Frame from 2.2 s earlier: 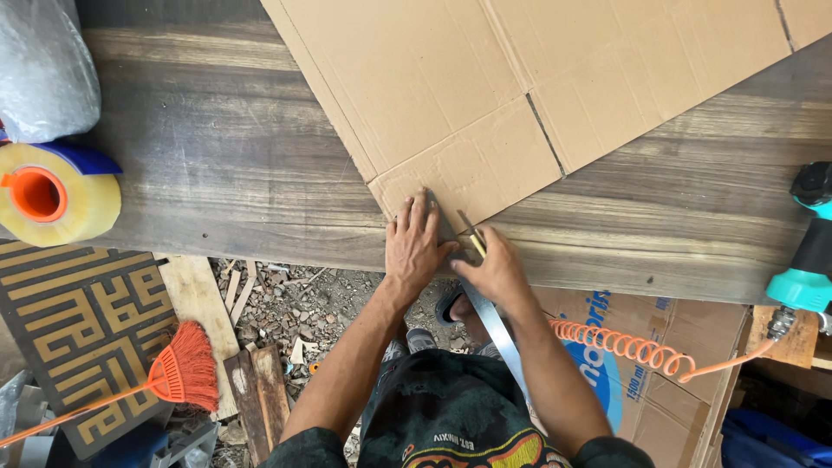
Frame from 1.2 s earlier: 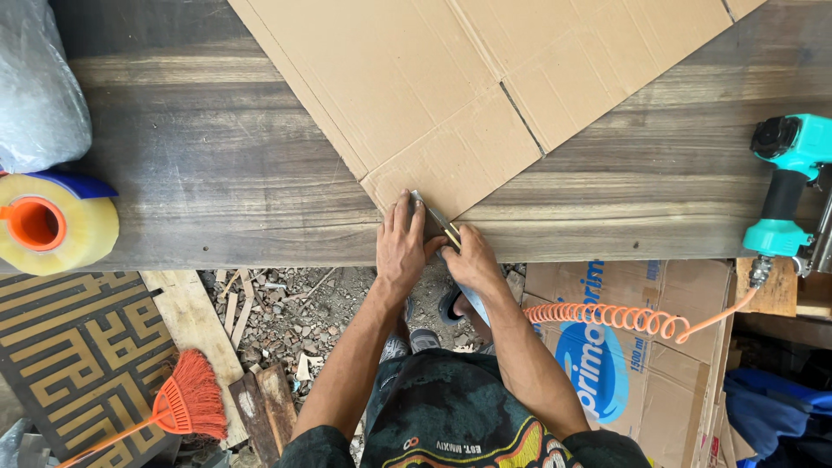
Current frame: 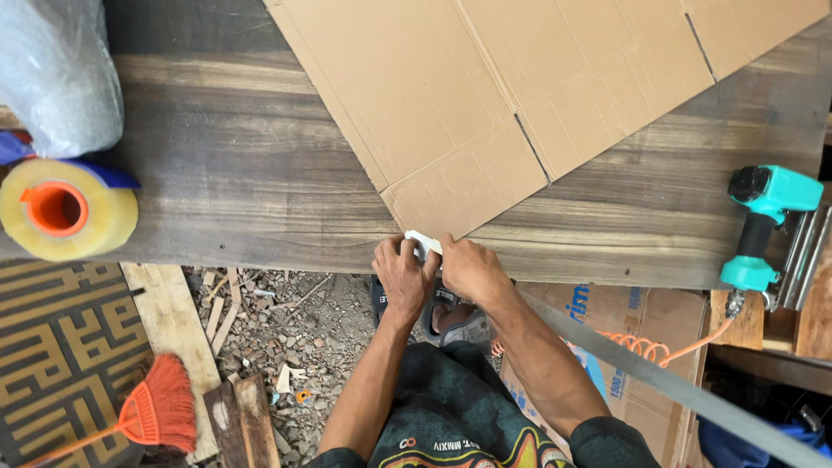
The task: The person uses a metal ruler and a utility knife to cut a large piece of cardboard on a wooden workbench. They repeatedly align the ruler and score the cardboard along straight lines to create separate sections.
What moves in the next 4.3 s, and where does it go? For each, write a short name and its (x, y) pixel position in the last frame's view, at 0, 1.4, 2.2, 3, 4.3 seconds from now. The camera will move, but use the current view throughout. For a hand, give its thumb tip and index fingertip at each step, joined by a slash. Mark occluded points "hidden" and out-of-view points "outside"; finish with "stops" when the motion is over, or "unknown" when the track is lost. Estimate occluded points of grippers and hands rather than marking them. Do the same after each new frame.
long metal ruler: (637, 367) (602, 134) (604, 128) (613, 131) (620, 131)
yellow utility knife: hidden (471, 207) (473, 209) (469, 202) (447, 187)
left hand: (434, 251)/(416, 247) (430, 216)/(414, 226) (425, 215)/(396, 220) (448, 226)/(420, 215) (448, 221)/(423, 217)
right hand: (450, 258)/(451, 254) (471, 205)/(472, 203) (461, 209)/(471, 203) (465, 219)/(475, 200) (453, 208)/(461, 187)

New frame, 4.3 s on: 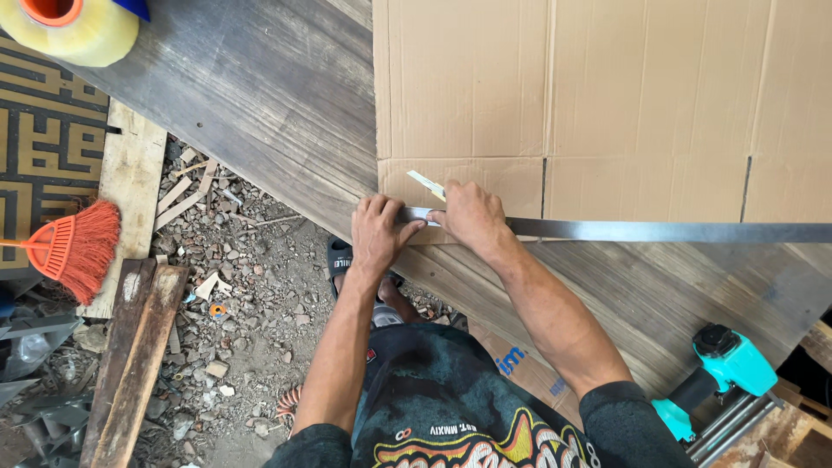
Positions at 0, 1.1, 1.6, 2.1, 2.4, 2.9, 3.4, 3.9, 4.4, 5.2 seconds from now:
long metal ruler: (624, 231) (613, 204) (610, 202) (604, 197) (600, 198) (603, 194) stops
yellow utility knife: (439, 192) (468, 217) (465, 220) stops
left hand: (424, 225)/(403, 208) (397, 210)/(385, 195) (399, 207)/(384, 201) (398, 205)/(381, 203) (398, 206)/(382, 205) (397, 206)/(381, 202) (397, 204)/(373, 191) stops
right hand: (434, 215)/(452, 200) (459, 215)/(468, 212) (459, 213)/(467, 215) (456, 212)/(464, 214) (455, 210)/(464, 212) (455, 211)/(462, 213) (452, 211)/(461, 213) stops

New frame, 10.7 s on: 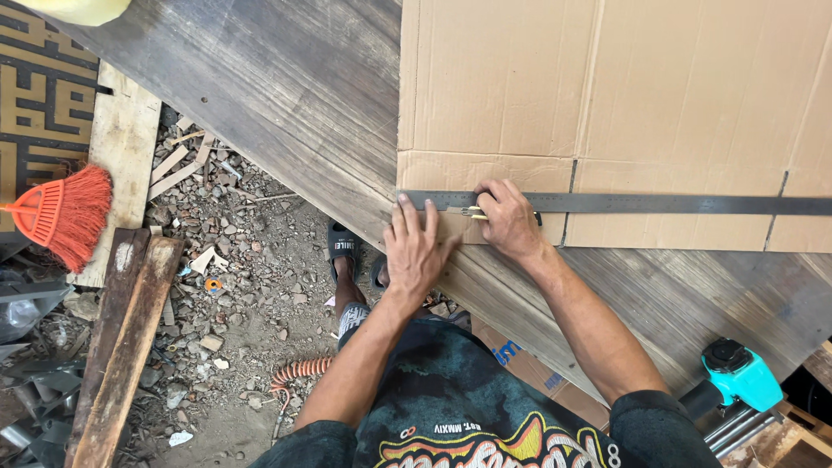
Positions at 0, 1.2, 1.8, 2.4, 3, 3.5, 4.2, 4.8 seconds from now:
yellow utility knife: (484, 213) (458, 189) (458, 188) (457, 186) (455, 189) (458, 189) (480, 189) (501, 192)
left hand: (465, 238)/(427, 202) (475, 261)/(431, 203) (473, 260)/(430, 203) (472, 260)/(430, 202) (473, 261)/(428, 203) (467, 264)/(429, 203) (467, 261)/(429, 203) (474, 273)/(436, 202)
right hand: (477, 209)/(484, 208) (436, 193)/(444, 192) (435, 199)/(442, 186) (435, 198)/(443, 186) (433, 194)/(440, 188) (444, 189)/(449, 192) (463, 189)/(466, 194) (484, 191)/(487, 196)

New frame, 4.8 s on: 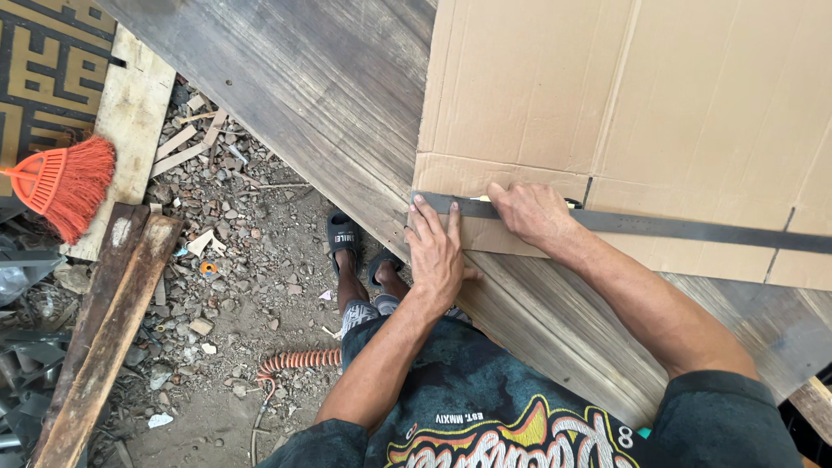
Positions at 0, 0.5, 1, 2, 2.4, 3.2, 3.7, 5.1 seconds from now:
long metal ruler: (637, 225) (637, 223) (639, 224) (645, 224) (656, 234) (667, 271) (565, 403) (436, 338)
yellow utility knife: (517, 202) (524, 200) (525, 202) (512, 207) (503, 208) (498, 216) (480, 243) (474, 235)
left hand: (482, 279)/(451, 205) (484, 270)/(453, 203) (479, 259)/(453, 202) (474, 257)/(453, 204) (456, 251)/(439, 212) (441, 257)/(429, 196) (445, 255)/(437, 186) (437, 269)/(454, 222)
right hand: (500, 199)/(503, 204) (508, 197)/(511, 203) (512, 198)/(514, 204) (493, 222)/(511, 202) (481, 231)/(505, 211) (468, 202)/(498, 210) (456, 220)/(473, 248) (456, 237)/(460, 242)

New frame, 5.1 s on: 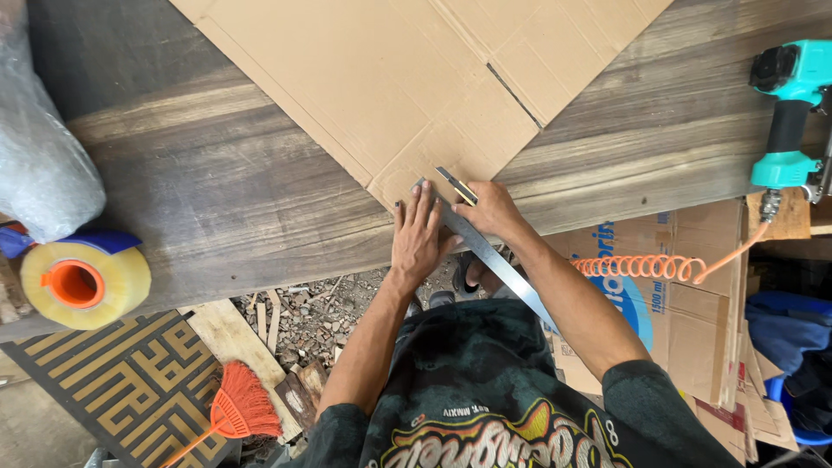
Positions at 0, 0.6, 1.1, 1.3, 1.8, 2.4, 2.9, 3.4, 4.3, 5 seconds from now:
long metal ruler: (514, 281) (525, 297) (519, 286) (519, 287) (523, 283) (518, 277) stops
right hand: (453, 206)/(460, 205) (461, 190)/(469, 210) (462, 195)/(471, 211) (463, 195)/(470, 211) (461, 197)/(472, 209) (460, 211)/(467, 208) stops

